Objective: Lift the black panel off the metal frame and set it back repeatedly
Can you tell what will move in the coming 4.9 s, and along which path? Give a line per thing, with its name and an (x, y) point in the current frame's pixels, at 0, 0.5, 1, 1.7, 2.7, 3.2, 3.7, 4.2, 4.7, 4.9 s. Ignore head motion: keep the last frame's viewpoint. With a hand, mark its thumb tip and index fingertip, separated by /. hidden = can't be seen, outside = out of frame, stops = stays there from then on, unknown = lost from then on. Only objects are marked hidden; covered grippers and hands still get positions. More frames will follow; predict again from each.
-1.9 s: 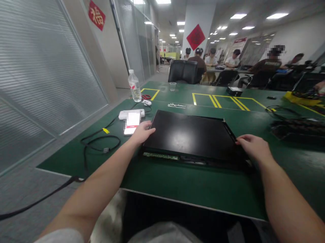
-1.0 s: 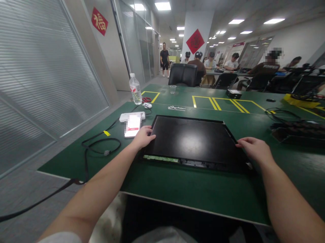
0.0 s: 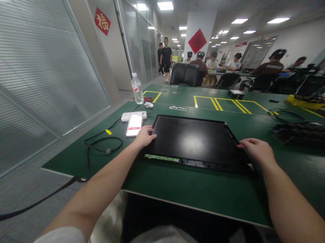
left hand: (156, 135)/(156, 134) (156, 136)/(156, 133) (156, 136)/(156, 133) (152, 136)/(154, 129) (148, 132)/(148, 135) (149, 129)/(147, 130) unknown

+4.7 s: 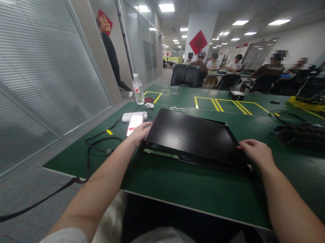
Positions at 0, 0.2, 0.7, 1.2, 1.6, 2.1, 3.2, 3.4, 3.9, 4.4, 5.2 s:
flat black panel: (194, 134) (194, 134) (194, 134) (194, 133) (194, 132) (193, 130) (201, 124) (201, 126) (215, 127) (240, 128) (284, 130)
left hand: (155, 125)/(154, 124) (156, 125)/(155, 125) (158, 125)/(156, 126) (158, 124)/(157, 125) (155, 123)/(159, 121) (157, 126)/(160, 119) (152, 123)/(157, 117) (151, 122)/(156, 116) (161, 126)/(162, 126) (166, 140)/(167, 137) (165, 141)/(167, 140)
right hand: (241, 144)/(240, 145) (241, 144)/(240, 146) (241, 144)/(240, 146) (241, 144)/(240, 145) (240, 144)/(240, 145) (240, 143)/(239, 145) (256, 136)/(252, 132) (256, 136)/(248, 135) (273, 138)/(270, 135) unknown

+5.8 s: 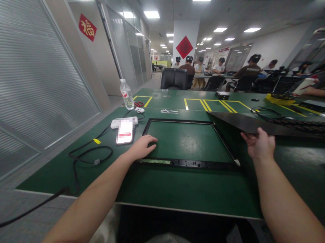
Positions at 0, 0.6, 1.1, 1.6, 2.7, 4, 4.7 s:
flat black panel: (262, 125) (256, 125) (253, 124) (224, 121) (180, 129) (180, 132) (182, 133)
left hand: (156, 146)/(158, 143) (156, 146)/(158, 144) (155, 145)/(158, 143) (152, 137)/(153, 134) (133, 125)/(137, 120) (139, 132)/(139, 125) (142, 133)/(141, 127)
right hand: (255, 130)/(263, 126) (254, 131)/(262, 126) (253, 133)/(263, 128) (264, 135)/(267, 128) (233, 139)/(228, 131) (232, 135)/(231, 135) (234, 134)/(234, 135)

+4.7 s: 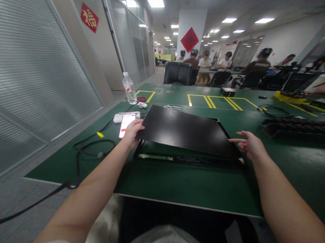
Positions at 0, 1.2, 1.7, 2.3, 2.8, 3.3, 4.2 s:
left hand: (145, 128)/(144, 122) (146, 130)/(147, 126) (146, 132)/(146, 127) (150, 129)/(147, 128) (150, 130)/(147, 127) stops
right hand: (239, 132)/(238, 133) (235, 134)/(234, 134) (231, 136)/(231, 136) (230, 138)/(230, 138) stops

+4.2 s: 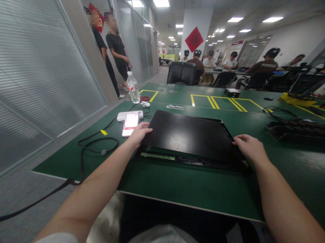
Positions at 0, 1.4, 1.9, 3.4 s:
left hand: (153, 131)/(151, 125) (152, 136)/(151, 135) (153, 136)/(151, 135) (160, 144)/(161, 135)

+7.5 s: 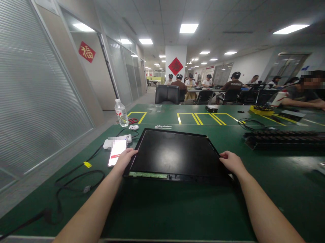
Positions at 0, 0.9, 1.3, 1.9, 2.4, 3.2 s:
left hand: (138, 151)/(135, 152) (138, 151)/(136, 152) (138, 151)/(136, 152) (140, 151)/(138, 152) (143, 152)/(139, 149) (146, 157)/(145, 152)

